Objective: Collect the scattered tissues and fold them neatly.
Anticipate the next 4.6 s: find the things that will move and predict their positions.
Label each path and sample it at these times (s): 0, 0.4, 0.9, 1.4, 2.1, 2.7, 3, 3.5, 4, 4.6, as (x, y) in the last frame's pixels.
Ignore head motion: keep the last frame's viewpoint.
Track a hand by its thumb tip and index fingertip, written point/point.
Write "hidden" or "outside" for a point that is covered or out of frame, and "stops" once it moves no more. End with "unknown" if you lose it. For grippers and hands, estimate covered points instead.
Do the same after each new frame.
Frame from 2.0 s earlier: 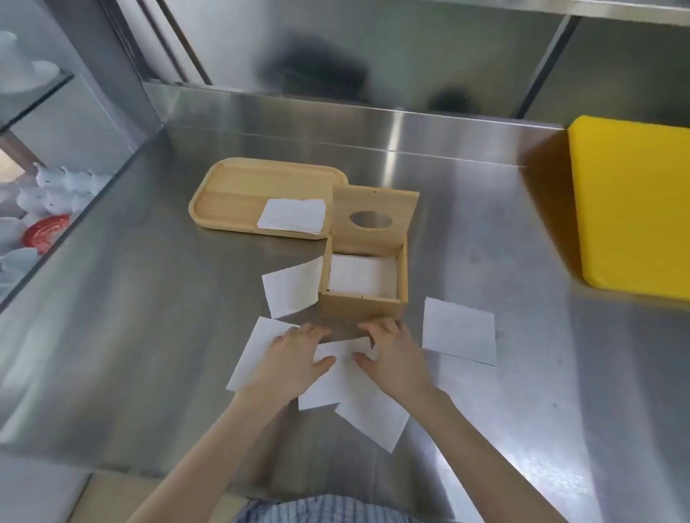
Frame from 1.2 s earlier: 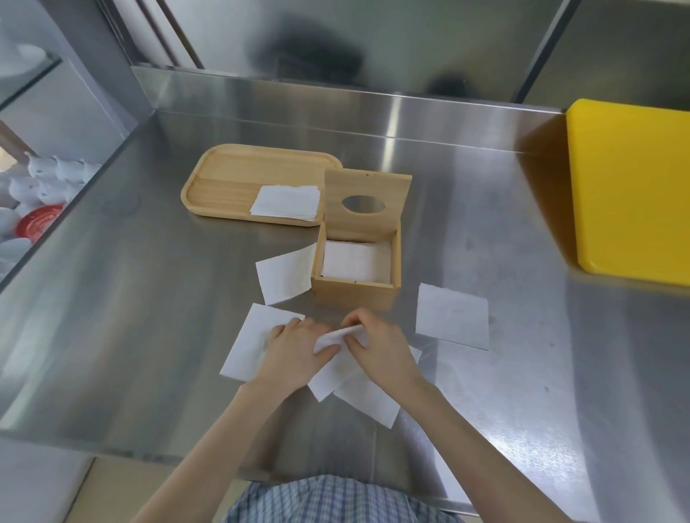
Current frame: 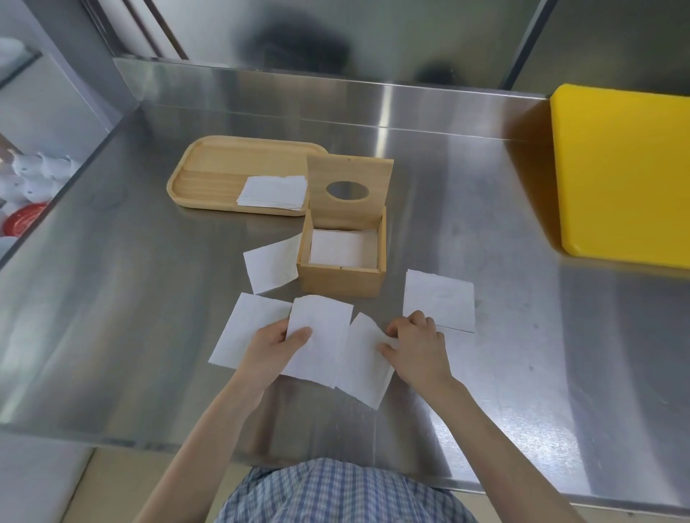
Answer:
white tissue: (365, 360) (378, 332) (356, 349) (363, 346) (373, 340) (367, 338) (365, 345) hidden hidden hidden
white tissue: (440, 300) (440, 300) (440, 300) (440, 300) (427, 298) (427, 314) (422, 315) (366, 332) (317, 347) (218, 322)
left hand: (308, 325)/(315, 334) (306, 324)/(317, 330) (337, 326)/(352, 324) (338, 317)/(357, 320) (356, 326)/(364, 327) (350, 325)/(359, 325) (348, 332)/(358, 331) (335, 326)/(355, 326) (297, 331)/(315, 332) (204, 312)/(220, 311)
right hand: (383, 336)/(389, 323) (388, 324)/(397, 310) (366, 315)/(358, 307) (374, 314)/(373, 309) (433, 290)/(435, 266) (436, 293)/(438, 287) (431, 296)/(440, 303) (373, 311)/(369, 307) (325, 326)/(329, 324) (277, 313)/(293, 303)

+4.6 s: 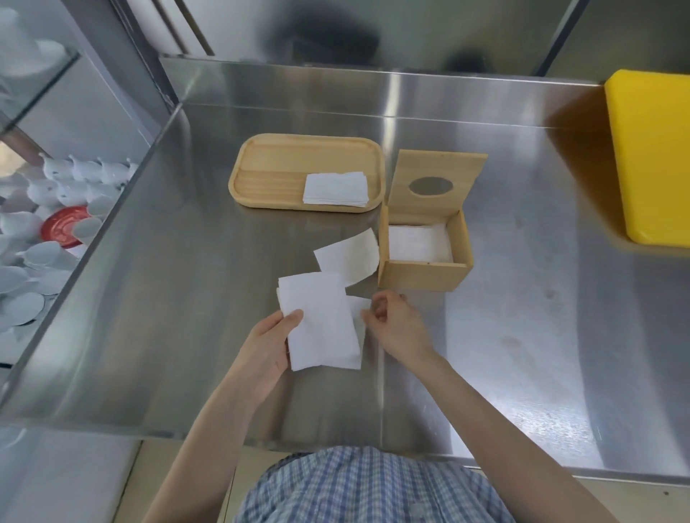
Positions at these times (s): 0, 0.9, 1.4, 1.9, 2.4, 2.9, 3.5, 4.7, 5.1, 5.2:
white tissue: (318, 320) (304, 317) hidden hidden hidden hidden hidden hidden hidden hidden
white tissue: (355, 334) (355, 311) (324, 314) (324, 315) (298, 302) (290, 273) (288, 272) hidden hidden hidden
white tissue: (348, 258) (348, 258) (348, 258) (348, 258) (348, 258) (339, 265) (337, 258) (325, 305) (320, 305) (316, 302)
left hand: (303, 312)/(320, 310) (296, 310)/(312, 307) (308, 307)/(327, 308) (297, 291)/(327, 293) (291, 299)/(307, 295) (282, 276)/(296, 272) (280, 277)/(293, 274) (294, 282)/(322, 284) (303, 298)/(320, 294) (300, 294)/(317, 289)
right hand: (363, 309)/(372, 299) (374, 292)/(374, 292) (336, 290)/(329, 289) (341, 295)/(341, 298) (331, 254)/(331, 246) (345, 249)/(337, 233) (337, 237)/(337, 235) (326, 284)/(324, 280) (321, 285)/(325, 283) (320, 285)/(329, 282)

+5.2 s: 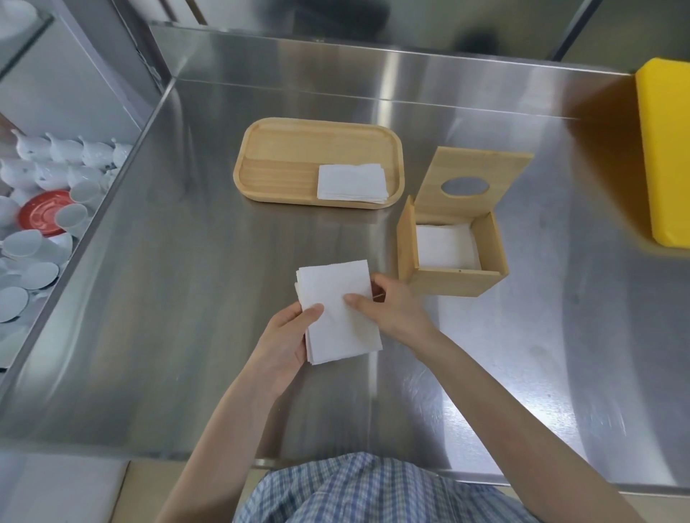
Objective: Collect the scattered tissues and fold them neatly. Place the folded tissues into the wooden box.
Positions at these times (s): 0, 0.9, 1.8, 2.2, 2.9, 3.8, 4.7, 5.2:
white tissue: (339, 312) (352, 296) (459, 289) (462, 241) (448, 246) (443, 242) (455, 242) (455, 242)
left hand: (322, 304)/(341, 298) (326, 279)/(337, 272) (416, 271)/(415, 277) (427, 222)/(417, 224) (411, 235)/(414, 225) (447, 251)/(431, 240) (360, 207)/(361, 198) (322, 174)/(314, 175)
right hand: (344, 294)/(351, 289) (380, 307)/(375, 290) (497, 275)/(494, 275) (500, 224)/(497, 229) (489, 233)/(475, 226) (465, 243)/(461, 247) (404, 218)/(394, 206) (364, 179)/(369, 168)

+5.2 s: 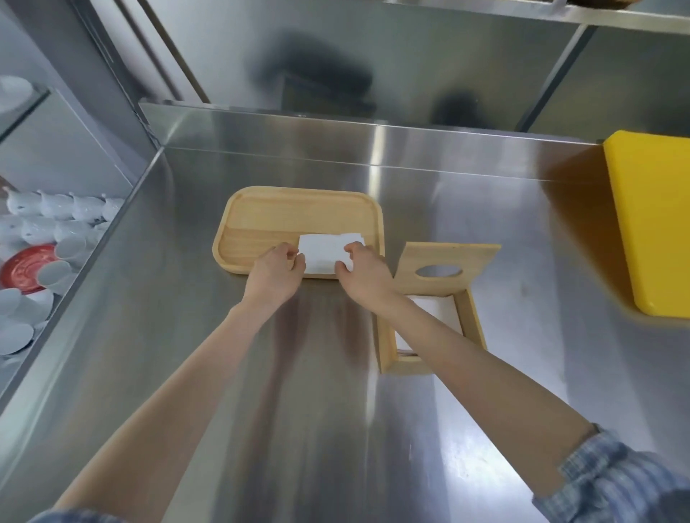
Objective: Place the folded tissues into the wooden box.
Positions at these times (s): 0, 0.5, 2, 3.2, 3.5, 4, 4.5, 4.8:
stack of white tissues: (329, 252) (329, 256) (381, 341) (426, 325) (429, 326) (441, 334) (433, 326) (447, 337)
left hand: (298, 253)/(292, 251) (304, 247)/(293, 250) (347, 337)/(359, 329) (399, 314)/(385, 306) (392, 315)/(383, 302) (419, 322)/(410, 309) (418, 333)/(398, 327) (428, 321)/(424, 303)
right hand: (339, 259)/(347, 244) (344, 259)/(364, 245) (415, 333)/(408, 329) (470, 319)/(458, 308) (472, 320)/(457, 309) (461, 315)/(442, 297) (451, 333)/(441, 323) (451, 319)/(433, 303)

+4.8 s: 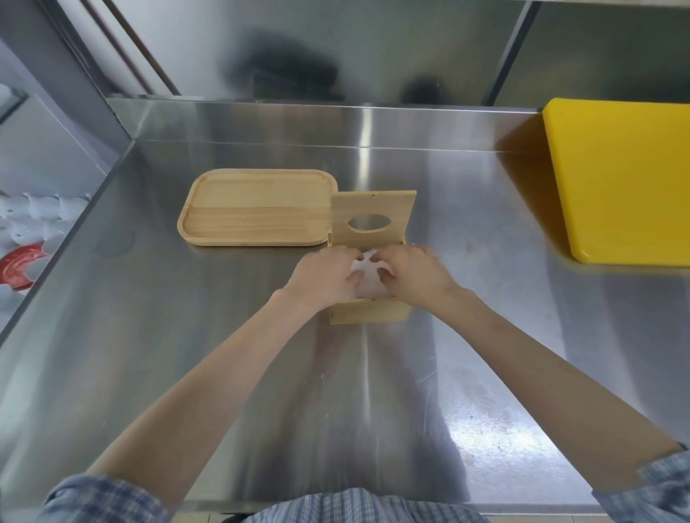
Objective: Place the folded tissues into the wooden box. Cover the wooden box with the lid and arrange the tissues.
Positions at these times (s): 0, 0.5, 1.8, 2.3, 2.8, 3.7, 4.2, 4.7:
wooden box lid with oval hole: (370, 221) (368, 221) (369, 266) stops
left hand: (359, 266)/(361, 253) (334, 202)/(334, 175) (340, 301)/(345, 295) (338, 299)/(343, 287) (337, 263)/(325, 256) (338, 268)/(329, 257) stops
right hand: (382, 264)/(371, 254) (410, 188)/(404, 169) (404, 298)/(397, 291) (405, 299)/(398, 291) (371, 259)/(362, 255) (358, 262)/(360, 267) (377, 250)/(378, 248) (383, 241)/(378, 239)

